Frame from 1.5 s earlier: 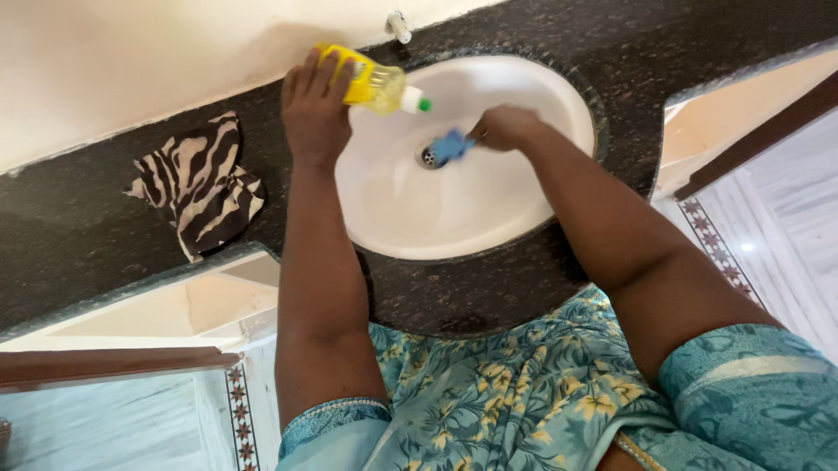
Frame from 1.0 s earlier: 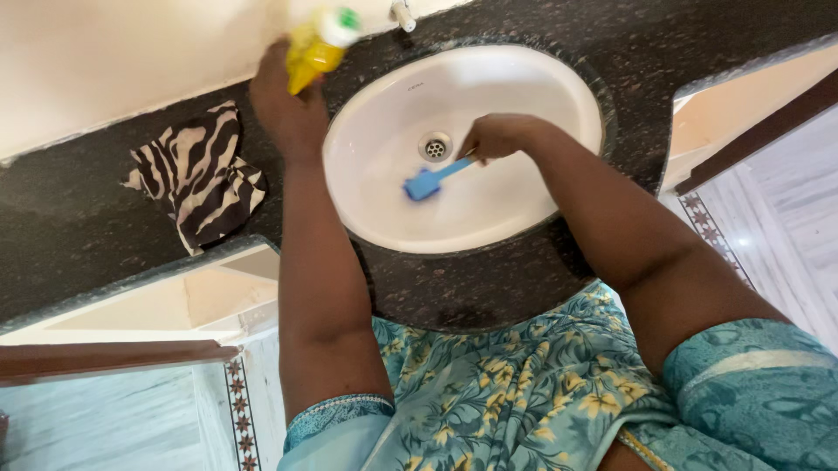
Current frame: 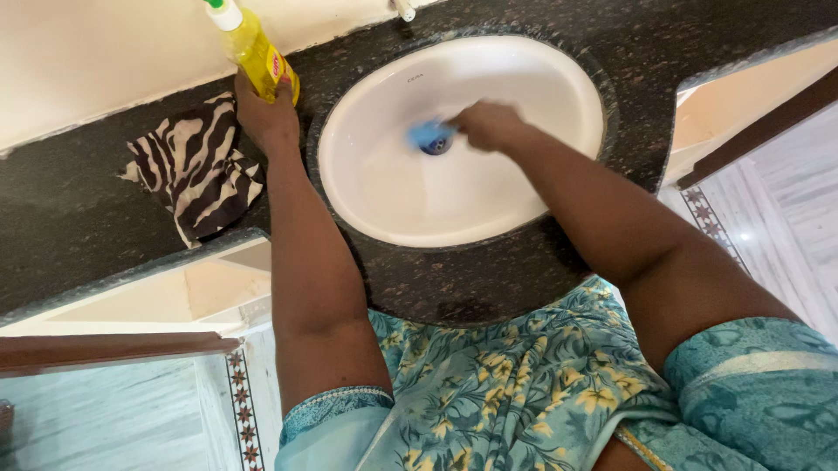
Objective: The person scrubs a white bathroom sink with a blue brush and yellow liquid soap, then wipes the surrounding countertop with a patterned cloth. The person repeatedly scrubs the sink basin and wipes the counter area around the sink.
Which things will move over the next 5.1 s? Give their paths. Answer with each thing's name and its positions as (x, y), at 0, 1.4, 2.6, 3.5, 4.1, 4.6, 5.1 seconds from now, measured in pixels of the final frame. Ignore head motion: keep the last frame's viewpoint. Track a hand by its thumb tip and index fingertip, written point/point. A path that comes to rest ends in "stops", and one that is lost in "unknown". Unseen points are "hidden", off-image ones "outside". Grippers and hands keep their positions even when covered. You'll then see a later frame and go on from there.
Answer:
blue scrub brush: (431, 133) (399, 179) (425, 156) (439, 133) (417, 143) (527, 117) (446, 107)
left hand: (284, 81)/(243, 63) (291, 79)/(253, 61) (293, 77)/(258, 61) (295, 76)/(258, 58) (300, 75)/(255, 54) (287, 82)/(247, 69) (292, 81)/(254, 66)
right hand: (470, 134)/(443, 125) (450, 165)/(427, 164) (467, 150)/(439, 145) (474, 132)/(449, 128) (453, 146)/(430, 138) (571, 97)/(574, 89) (480, 100)/(460, 96)

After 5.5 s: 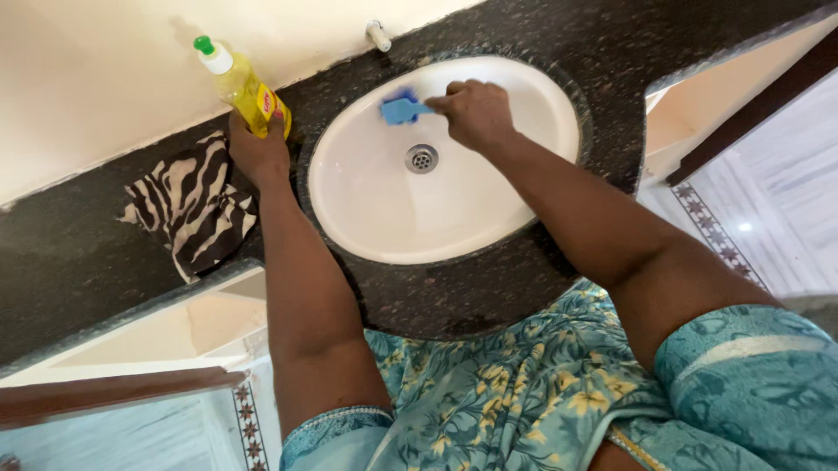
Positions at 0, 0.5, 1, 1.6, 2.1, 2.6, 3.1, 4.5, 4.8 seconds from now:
yellow liquid soap bottle: (249, 94) (250, 93) (249, 92) (250, 92) (234, 103) (223, 101) (221, 98) (229, 110) (229, 110)
blue scrub brush: (405, 110) (469, 121) (412, 172) (408, 185) (412, 182) (411, 187) (408, 188) (437, 127) (462, 143)
left hand: (278, 110)/(244, 100) (278, 112)/(247, 101) (279, 113)/(246, 100) (280, 115)/(248, 104) (267, 119)/(221, 110) (254, 123)/(203, 115) (259, 134)/(210, 113) (266, 139)/(196, 124) (354, 218)/(325, 180)
right hand: (453, 112)/(433, 108) (470, 138)/(483, 134) (458, 154)/(430, 154) (449, 169)/(428, 166) (453, 174)/(425, 169) (452, 175)/(426, 175) (452, 177)/(427, 174) (480, 124)/(449, 119) (480, 131)/(483, 125)

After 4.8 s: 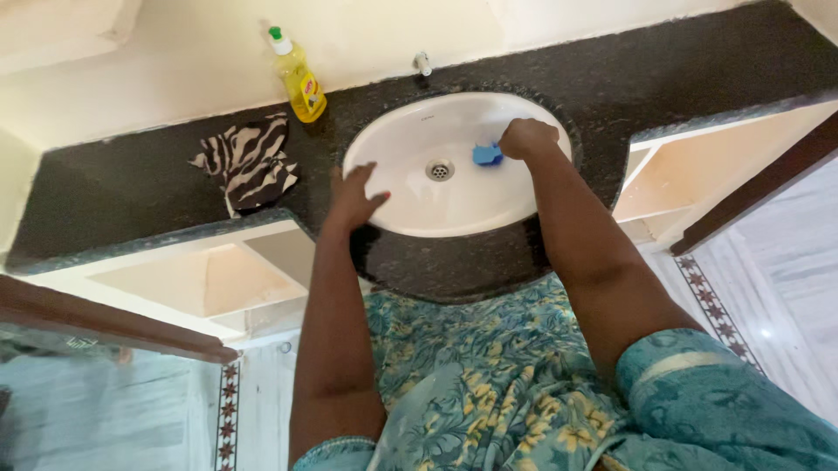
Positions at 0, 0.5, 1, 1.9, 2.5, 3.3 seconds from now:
yellow liquid soap bottle: (300, 81) (300, 81) (300, 81) (300, 81) (352, 72) (318, 74)
blue scrub brush: (487, 154) (548, 193) (448, 176) (420, 100) (437, 87) (439, 107)
zebra-patterned cloth: (247, 162) (247, 162) (279, 160) (270, 123) stops
left hand: (389, 196)/(373, 162) (430, 273)/(397, 239) (332, 144)/(296, 135) (317, 85)/(266, 64) (349, 84)/(360, 62) (335, 80)/(310, 63)
right hand: (503, 146)/(507, 144) (575, 200)/(561, 191) (477, 172)/(463, 168) (460, 122)/(447, 107) (475, 112)/(465, 96) (481, 117)/(474, 105)

